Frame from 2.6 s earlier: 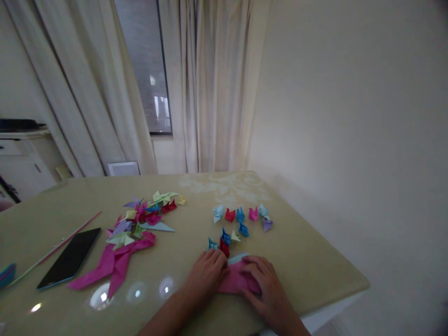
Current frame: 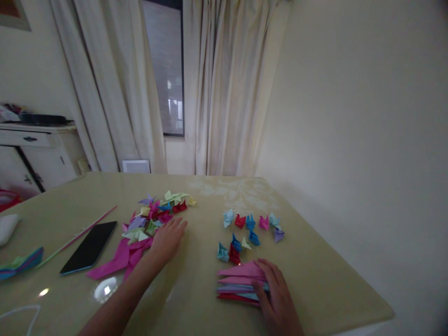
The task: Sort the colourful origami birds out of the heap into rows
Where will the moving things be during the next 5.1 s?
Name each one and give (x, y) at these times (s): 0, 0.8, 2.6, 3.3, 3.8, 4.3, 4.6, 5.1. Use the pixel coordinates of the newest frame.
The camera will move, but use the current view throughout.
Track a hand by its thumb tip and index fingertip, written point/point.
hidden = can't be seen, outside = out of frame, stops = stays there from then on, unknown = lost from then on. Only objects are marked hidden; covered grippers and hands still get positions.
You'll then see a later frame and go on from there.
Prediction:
light blue folded paper triangle: hidden (186, 225) (249, 278) stops
right hand: (255, 280)/(254, 263) (256, 277)/(254, 264) (264, 271)/(259, 268) (265, 268)/(260, 271) (266, 271)/(261, 270) stops

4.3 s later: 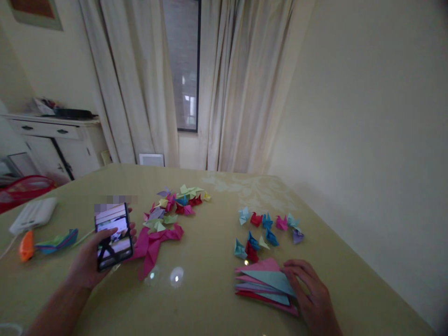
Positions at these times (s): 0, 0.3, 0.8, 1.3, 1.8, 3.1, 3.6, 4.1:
black smartphone: (113, 231) (114, 235) (114, 234) (115, 236) (116, 237) hidden (116, 239) (117, 240)

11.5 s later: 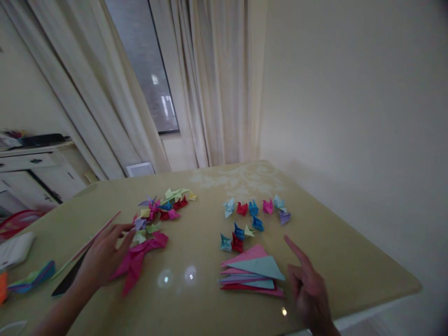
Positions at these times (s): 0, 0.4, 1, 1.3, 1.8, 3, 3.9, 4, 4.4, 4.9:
pink origami bird: (161, 240) (181, 228) (198, 221) (203, 216) (226, 192) (236, 202) stops
green origami bird: (152, 229) hidden hidden hidden hidden (190, 225) (268, 224) stops
magenta origami bird: (173, 215) (173, 215) (173, 215) (173, 215) (173, 215) (173, 215) (179, 222) (179, 222) (179, 224) (208, 237)
left hand: (136, 234)/(135, 230) (178, 233)/(184, 231) (191, 234)/(194, 230) (189, 229)/(190, 222) (167, 230)/(176, 221) (189, 228)/(187, 223) (176, 225)/(181, 219) (177, 227)/(180, 216) (176, 225)/(182, 219) (209, 238)/(216, 230)
right hand: (311, 287)/(284, 242) (300, 277)/(297, 299) (198, 231)/(196, 225) (210, 218)/(206, 221) (229, 193)/(230, 193) (191, 223)/(188, 223) (274, 228)/(270, 227) (273, 231)/(269, 231) (262, 231)/(256, 226) (213, 247)/(207, 236)

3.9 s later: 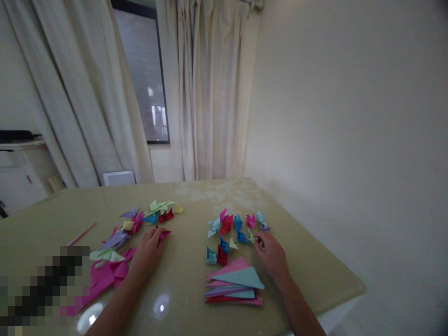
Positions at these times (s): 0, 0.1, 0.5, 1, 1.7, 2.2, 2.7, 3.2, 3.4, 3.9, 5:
magenta origami bird: (165, 234) (165, 234) (164, 236) (196, 247) (193, 250) stops
red origami bird: (148, 228) (148, 228) (148, 228) (148, 228) (172, 237) (194, 237) (202, 227) (209, 218) (203, 216) (203, 227) (202, 225)
pale green paper pinwheel: (107, 256) (107, 256) (107, 256) (107, 256) (107, 256) (107, 256) (107, 256) (124, 247) (131, 243) (147, 234) (198, 238)
left hand: (161, 237)/(166, 231) (162, 239)/(166, 228) (162, 237)/(167, 231) (196, 250)/(204, 242) (169, 241)/(173, 237) (185, 246)/(193, 235) (144, 235)/(141, 225) (137, 241)/(143, 232) (140, 238)/(146, 223) (153, 231)/(152, 218) (193, 259)/(203, 248)
right hand: (256, 240)/(252, 239) (255, 243)/(252, 243) (246, 243)/(240, 238) (201, 258)/(196, 246) (198, 247)/(198, 247) (194, 242)/(189, 238) (209, 230)/(207, 231) (211, 218)/(210, 217) (205, 220)/(203, 221) (203, 235)/(203, 237) (198, 241)/(201, 241)

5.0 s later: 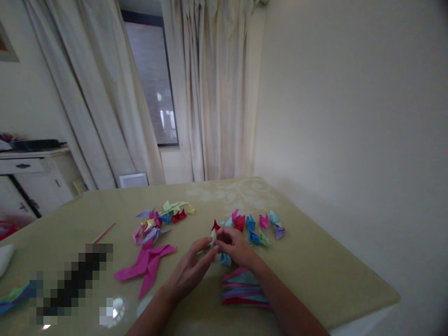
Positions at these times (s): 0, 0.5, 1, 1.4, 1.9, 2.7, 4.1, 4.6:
black smartphone: (76, 283) (76, 283) (82, 268) (90, 264) (77, 257) (55, 256) hidden hidden
left hand: (207, 260)/(217, 249) (127, 237)/(123, 232) (95, 269)/(73, 284) (103, 263)/(78, 272) (101, 254)/(60, 260) (90, 251)/(37, 257) unknown
right hand: (212, 242)/(214, 242) (221, 232)/(224, 233) (222, 227)/(227, 229) (221, 228)/(226, 230) (221, 228)/(226, 230) (219, 229)/(226, 232) stops

